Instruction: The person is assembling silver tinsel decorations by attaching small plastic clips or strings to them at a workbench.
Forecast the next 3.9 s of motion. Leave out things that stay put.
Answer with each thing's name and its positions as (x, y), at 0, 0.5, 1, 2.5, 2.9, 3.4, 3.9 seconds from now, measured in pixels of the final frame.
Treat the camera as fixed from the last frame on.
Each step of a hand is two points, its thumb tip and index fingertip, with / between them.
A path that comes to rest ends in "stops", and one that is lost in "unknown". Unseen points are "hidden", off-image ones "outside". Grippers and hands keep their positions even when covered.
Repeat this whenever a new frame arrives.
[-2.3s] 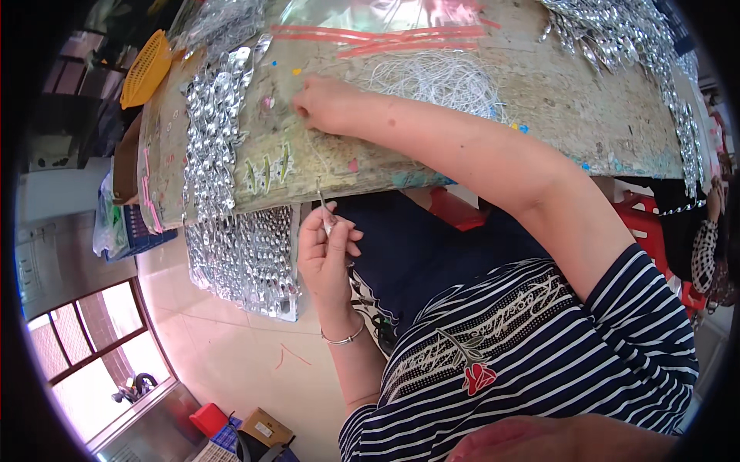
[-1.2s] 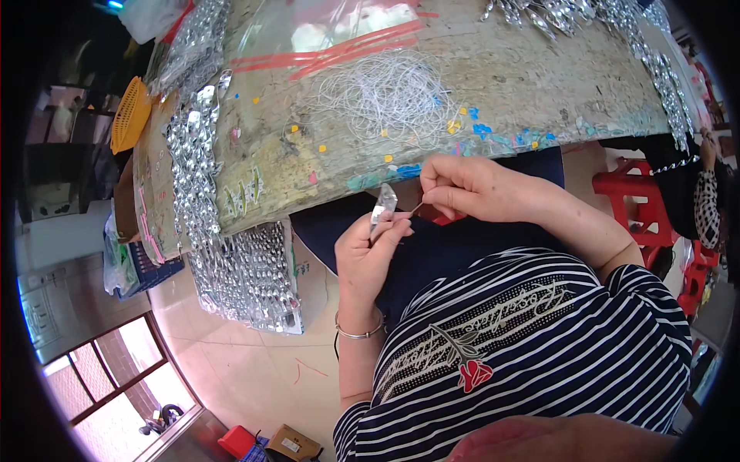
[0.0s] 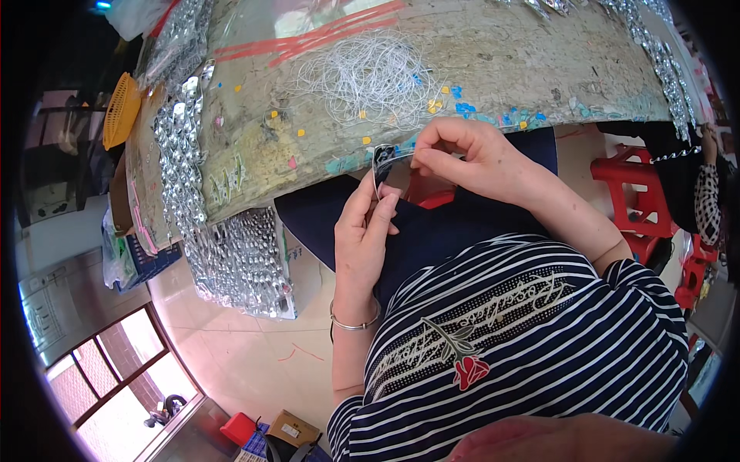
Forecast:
silver spiral ornament: (380, 176) (373, 189) (376, 190) (397, 207) (408, 207) (411, 206) (395, 227)
thin silver string: (399, 157) (397, 156) (399, 155) (399, 199) (416, 194) (416, 198) (412, 205)
left hand: (391, 196)/(382, 166) (393, 205)/(371, 167) (391, 206)/(370, 168) (404, 214)/(396, 181) (412, 223)/(410, 192) (408, 204)/(410, 196) (397, 215)/(398, 208)
right hand: (423, 159)/(423, 161) (423, 157)/(428, 162) (421, 158)/(426, 161) (409, 198)/(402, 186) (403, 179)/(407, 180) (396, 181)/(403, 185) (413, 190)/(413, 192)

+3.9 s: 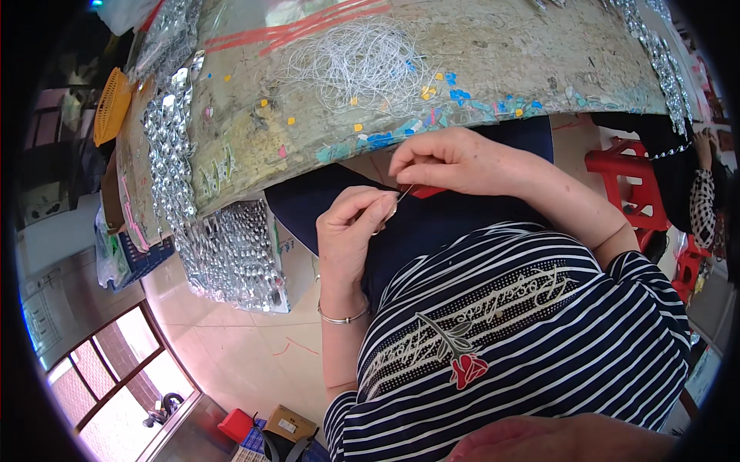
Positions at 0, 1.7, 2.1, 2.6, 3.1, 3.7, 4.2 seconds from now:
silver spiral ornament: (387, 216) (330, 269) (331, 270) (331, 269) (329, 269) (333, 269) (326, 275)
thin silver string: (405, 193) (426, 155) (413, 183) (396, 170) (397, 162) (411, 178) (414, 164)
left hand: (390, 204)/(390, 196) (411, 194)/(413, 190) (409, 190)/(413, 184) (403, 175)/(400, 158) (393, 181)/(397, 173) (403, 186)/(407, 180) (396, 190)/(393, 180)
right hand: (405, 178)/(405, 179) (436, 105)/(421, 111) (415, 174)/(408, 172) (411, 167)/(404, 167) (418, 144)/(402, 147) (411, 165)/(407, 170) (433, 145)/(441, 140)

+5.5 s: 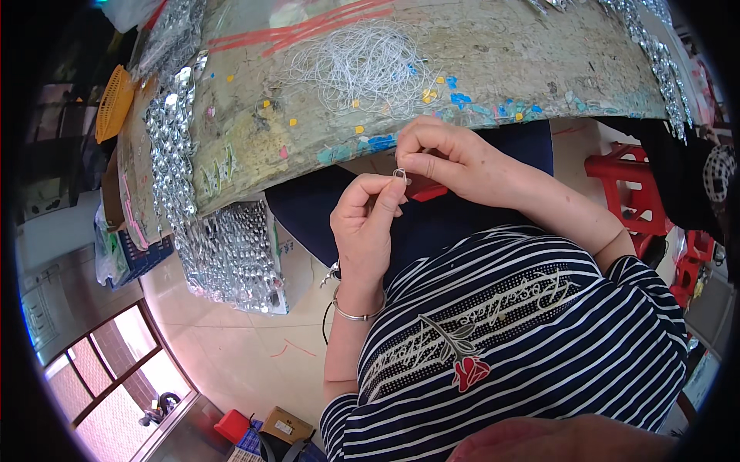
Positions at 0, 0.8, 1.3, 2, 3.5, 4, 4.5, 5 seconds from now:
silver spiral ornament: (333, 271) (332, 265) (332, 267) (329, 265) (356, 190) (154, 181) hidden hidden
left hand: (398, 185)/(401, 183) (398, 186)/(398, 182) (395, 183)/(395, 179) (405, 192)/(404, 183) (335, 258)/(339, 248) (168, 214)/(159, 204) (169, 210)/(158, 194) (257, 206)/(255, 192)
right hand: (407, 166)/(413, 171) (413, 177)/(409, 170) (409, 179)/(414, 173) (411, 171)/(412, 175) (467, 37)/(458, 41) (409, 105)/(399, 121) (475, 47)/(466, 52) (526, 8)/outside

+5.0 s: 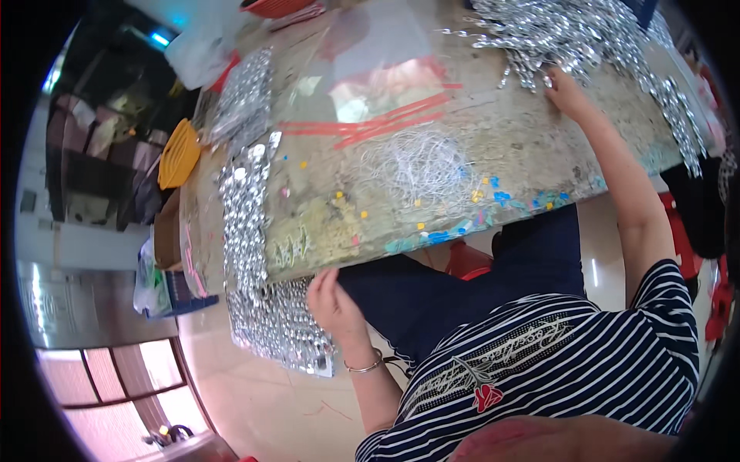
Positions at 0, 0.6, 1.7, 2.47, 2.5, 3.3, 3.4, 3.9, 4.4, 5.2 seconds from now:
silver spiral ornament: hidden (527, 64) (465, 264) (415, 253) (415, 252) (454, 254) (444, 256) (379, 264) (430, 255) (429, 251)
thin silver string: hidden hidden hidden hidden hidden (468, 242) (466, 240) (467, 218) (451, 257) (449, 252)
left hand: (327, 284)/(326, 273) (370, 284)/(373, 274) (460, 281)/(462, 268) (421, 270)/(421, 253) (418, 268)/(415, 249) (465, 272)/(457, 244) (453, 272)/(456, 263) (395, 270)/(397, 263) (437, 267)/(438, 262) (428, 271)/(433, 255)
right hand: (545, 87)/(548, 75) (566, 82)/(563, 77) (447, 148)/(445, 140) (465, 189)/(467, 185) (462, 207)/(463, 202) (469, 253)/(471, 247) (478, 240)/(482, 238) (540, 165)/(535, 169) (476, 240)/(456, 214) (472, 246)/(472, 246)

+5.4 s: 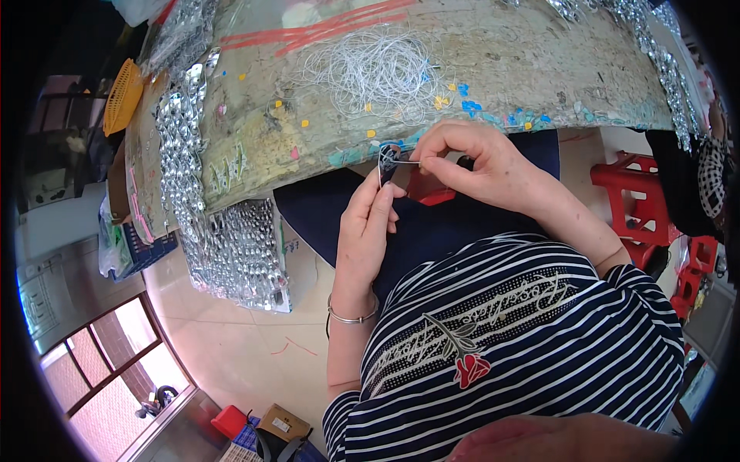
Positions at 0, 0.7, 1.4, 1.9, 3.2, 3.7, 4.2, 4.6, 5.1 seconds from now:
silver spiral ornament: (387, 165) (379, 170) (384, 174) hidden hidden (398, 180) (405, 195) (417, 194) (336, 281)
thin silver string: (406, 163) (402, 159) (400, 161) (402, 161) (400, 167) (404, 166) (418, 180) (421, 184) (425, 193)
right hand: (432, 166)/(431, 166) (428, 158)/(429, 159) (421, 166)/(421, 168) (424, 162)/(424, 163) (422, 171)/(422, 172) (418, 172)/(418, 171) (417, 166)/(415, 166) (425, 173)/(424, 177) (421, 178)/(419, 180)

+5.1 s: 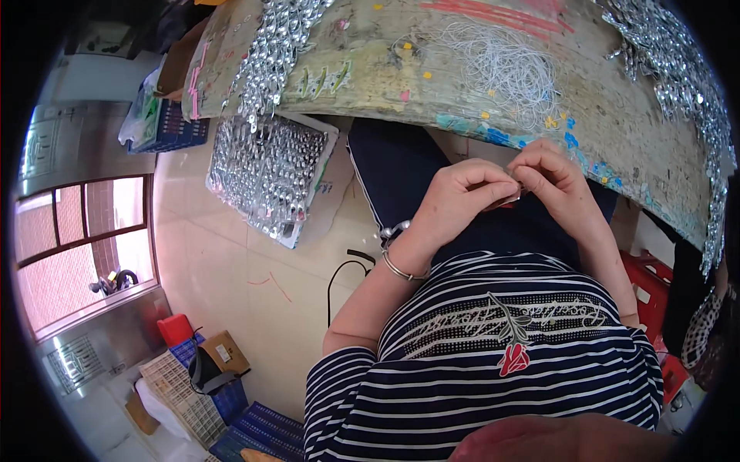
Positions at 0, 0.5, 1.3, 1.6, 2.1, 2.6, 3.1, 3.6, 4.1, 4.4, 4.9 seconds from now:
silver spiral ornament: (395, 230) (371, 217) (390, 213) (394, 213) (397, 212) (399, 216) (403, 212) (408, 212) (396, 217) (388, 219) (386, 221)
thin silver string: (517, 188) (520, 174) (543, 175) (536, 169) (545, 174) (522, 179) (518, 174) (533, 183) (527, 196) (530, 187) (533, 168)
left hand: (508, 188)/(513, 188) (468, 177)/(472, 172) (518, 185)/(522, 187) (529, 183)/(534, 183) (529, 185)/(534, 184) (527, 192)/(528, 194) (515, 187)/(517, 186) (518, 194)/(521, 192) (526, 204)/(528, 202) (528, 198)/(528, 199) (527, 181)/(530, 182)
right hand: (520, 174)/(516, 174) (571, 173)/(570, 174) (565, 166)/(565, 168) (548, 171)/(549, 173) (554, 167)/(548, 166) (532, 181)/(529, 175) (533, 169)/(524, 167) (530, 173)/(524, 173) (528, 190)/(532, 192) (534, 175)/(537, 180) (539, 166)/(539, 170)

